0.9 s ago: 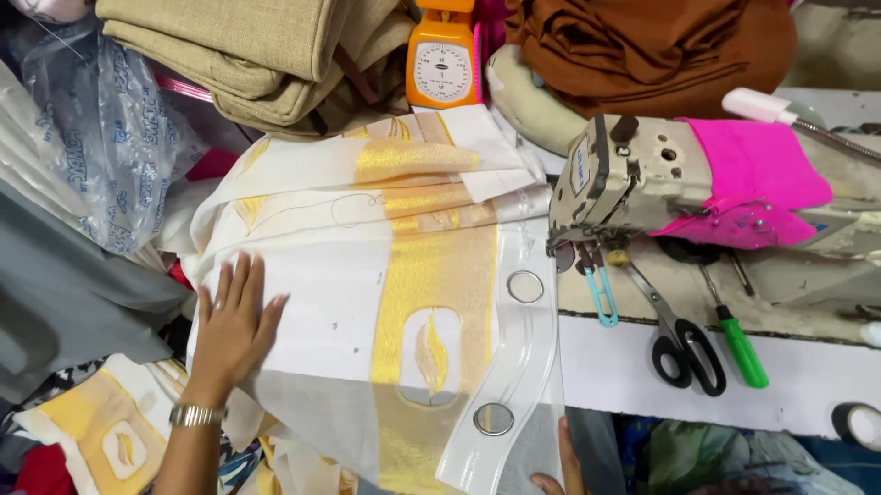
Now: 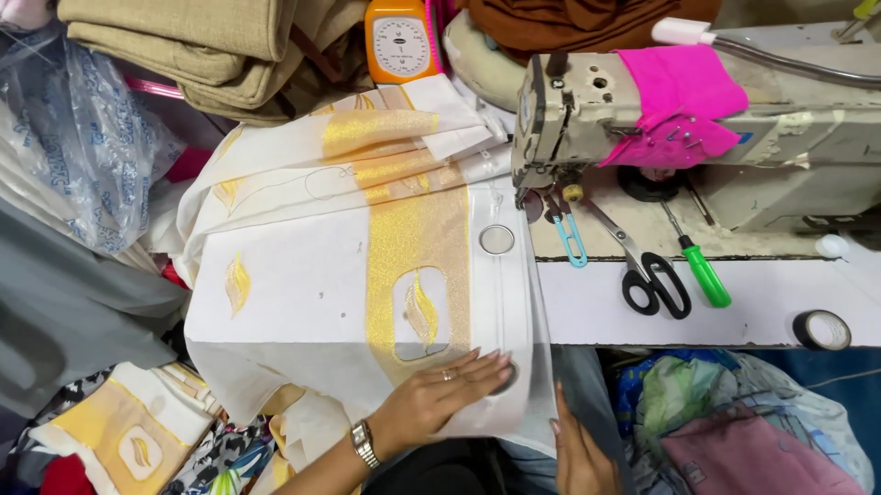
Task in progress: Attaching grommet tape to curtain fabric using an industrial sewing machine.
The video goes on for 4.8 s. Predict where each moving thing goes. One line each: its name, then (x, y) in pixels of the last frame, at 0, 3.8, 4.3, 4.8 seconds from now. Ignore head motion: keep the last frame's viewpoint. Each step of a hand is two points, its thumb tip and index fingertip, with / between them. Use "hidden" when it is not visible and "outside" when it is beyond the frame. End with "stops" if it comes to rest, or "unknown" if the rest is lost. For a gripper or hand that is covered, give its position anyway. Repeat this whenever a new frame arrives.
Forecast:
white and gold curtain with grommet tape: (369, 261) (340, 242) (347, 240) (354, 247)
left hand: (473, 403)/(505, 373) (509, 259)/(512, 217) (344, 285)/(284, 270) (286, 224)/(256, 192)

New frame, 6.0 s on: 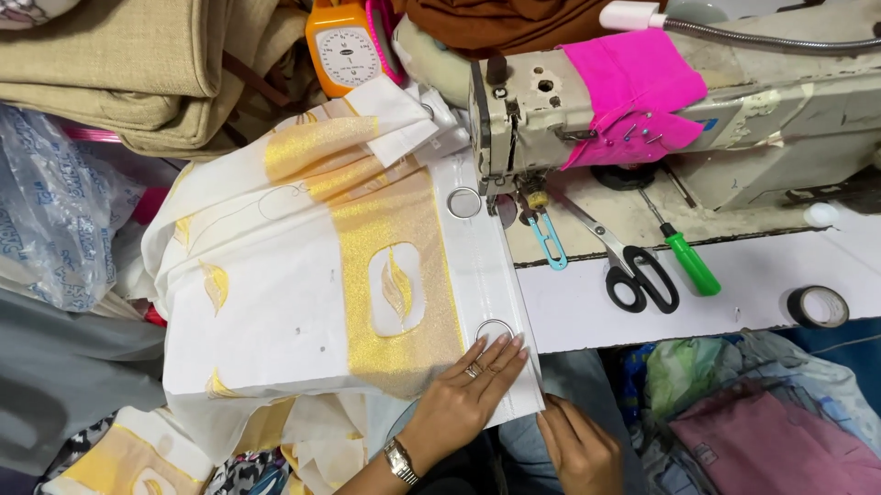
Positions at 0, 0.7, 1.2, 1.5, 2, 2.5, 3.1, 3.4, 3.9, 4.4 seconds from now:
white and gold curtain with grommet tape: (344, 261) (342, 272) (333, 280) (334, 282) (331, 283) (332, 281) (332, 277) (331, 281) (334, 271) (340, 271)
left hand: (497, 374)/(525, 351) (512, 471)/(504, 453) (527, 387)/(522, 378) (528, 391)/(520, 386) (526, 391)/(519, 395) (532, 404)/(524, 390) (440, 428)/(448, 423) (266, 322)/(220, 290) (297, 328)/(271, 282) (513, 309)/(501, 245)
right hand: (539, 412)/(539, 406) (552, 413)/(544, 395) (550, 410)/(565, 388) (555, 401)/(552, 388) (545, 405)/(550, 410) (561, 388)/(553, 392) (543, 400)/(538, 398) (548, 404)/(538, 406) stops

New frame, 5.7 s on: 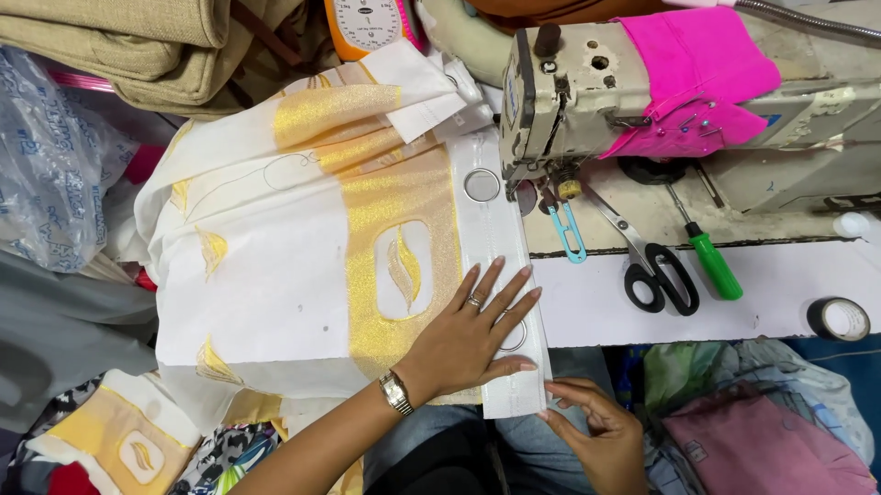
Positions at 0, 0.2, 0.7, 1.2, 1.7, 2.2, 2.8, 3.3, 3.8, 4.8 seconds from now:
white and gold curtain with grommet tape: (344, 247) (342, 247) (329, 253) (322, 255) (315, 258) (308, 250) (308, 236) (304, 233) (303, 219) (299, 191)
left hand: (535, 368)/(541, 289) (537, 365)/(540, 289) (520, 343)/(532, 287) (501, 316)/(504, 265) (490, 304)/(497, 258) (484, 280)/(493, 234) (482, 248)/(489, 203) (484, 228)/(485, 179) (480, 200)/(480, 161) (478, 153)/(443, 182)
right hand: (540, 415)/(546, 385) (557, 392)/(550, 385) (543, 399)/(537, 402) (530, 387)/(534, 393) (536, 381)/(516, 381) (529, 354)/(514, 354) (537, 314)/(511, 316) (537, 288)/(508, 286) (531, 260)/(505, 258) (507, 230)/(493, 217)

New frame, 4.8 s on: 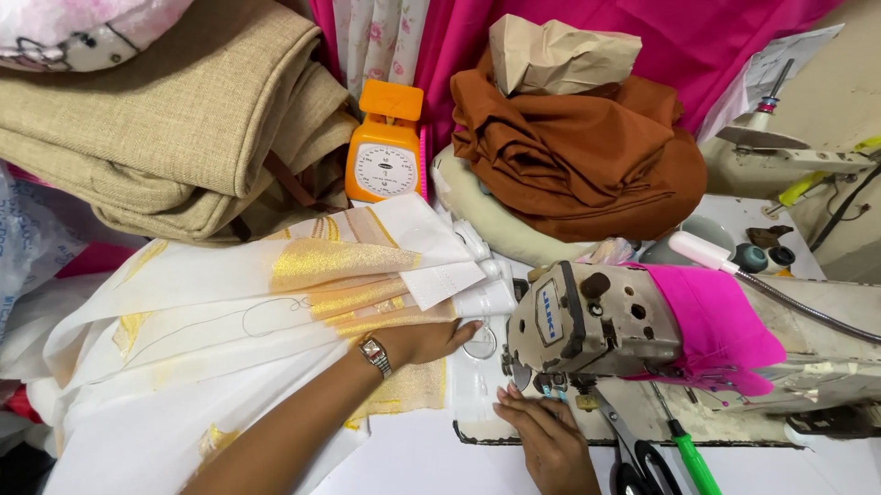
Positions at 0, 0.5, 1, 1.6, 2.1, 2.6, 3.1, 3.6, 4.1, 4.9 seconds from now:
white and gold curtain with grommet tape: (282, 344) (294, 327) (285, 337) (266, 386) (256, 422) (266, 411) (275, 404) (319, 464) outside outside
black-handled scissors: (632, 451) (632, 451) (632, 451) (625, 452) outside outside outside (664, 457) (674, 479) (674, 479)
green-handled screwdriver: (690, 454) (690, 454) (690, 454) (690, 454) (690, 454) (690, 454) (690, 454) (692, 453) outside outside
left hand: (480, 324)/(438, 344) (475, 306)/(479, 281) (426, 287)/(462, 282) (454, 308)/(456, 295) (408, 355)/(413, 336) (408, 362)/(415, 339) (419, 364)/(427, 343) outside outside (575, 451)/(559, 403)
right hand: (508, 418)/(497, 403) (501, 414)/(493, 394) (537, 433)/(527, 416) outside/(641, 447) outside outside/(491, 479) outside/(493, 481) outside/(664, 466) (526, 391)/(527, 375) (539, 394)/(541, 365)

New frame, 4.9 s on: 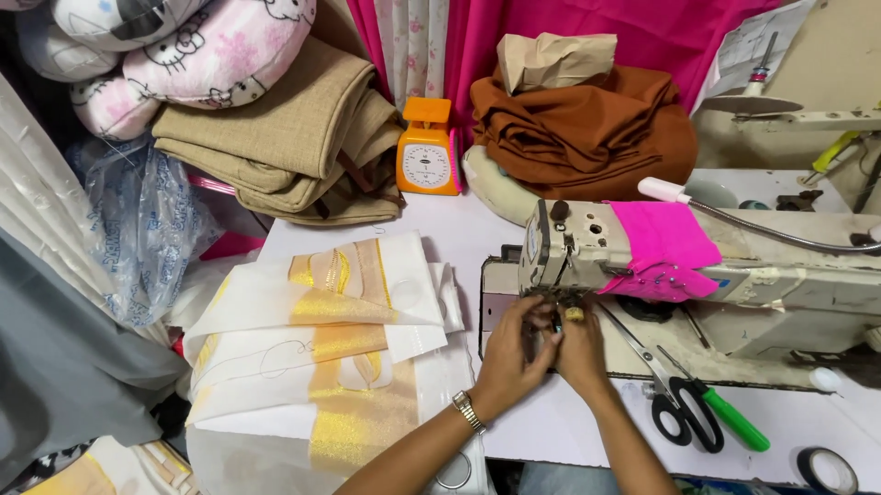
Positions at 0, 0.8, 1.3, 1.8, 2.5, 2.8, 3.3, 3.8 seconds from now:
white and gold curtain with grommet tape: (330, 364) (330, 364) (298, 451) outside (392, 413) (380, 416) (368, 401) (366, 385)
left hand: (554, 333)/(542, 299) (466, 384)/(434, 305) (376, 484)/(394, 461) outside (242, 298)/(233, 282) (513, 382)/(523, 349) (509, 360)/(522, 333) (509, 351)/(523, 326)
right hand: (555, 333)/(556, 309) (604, 352)/(602, 350) (412, 481)/(415, 421) unknown

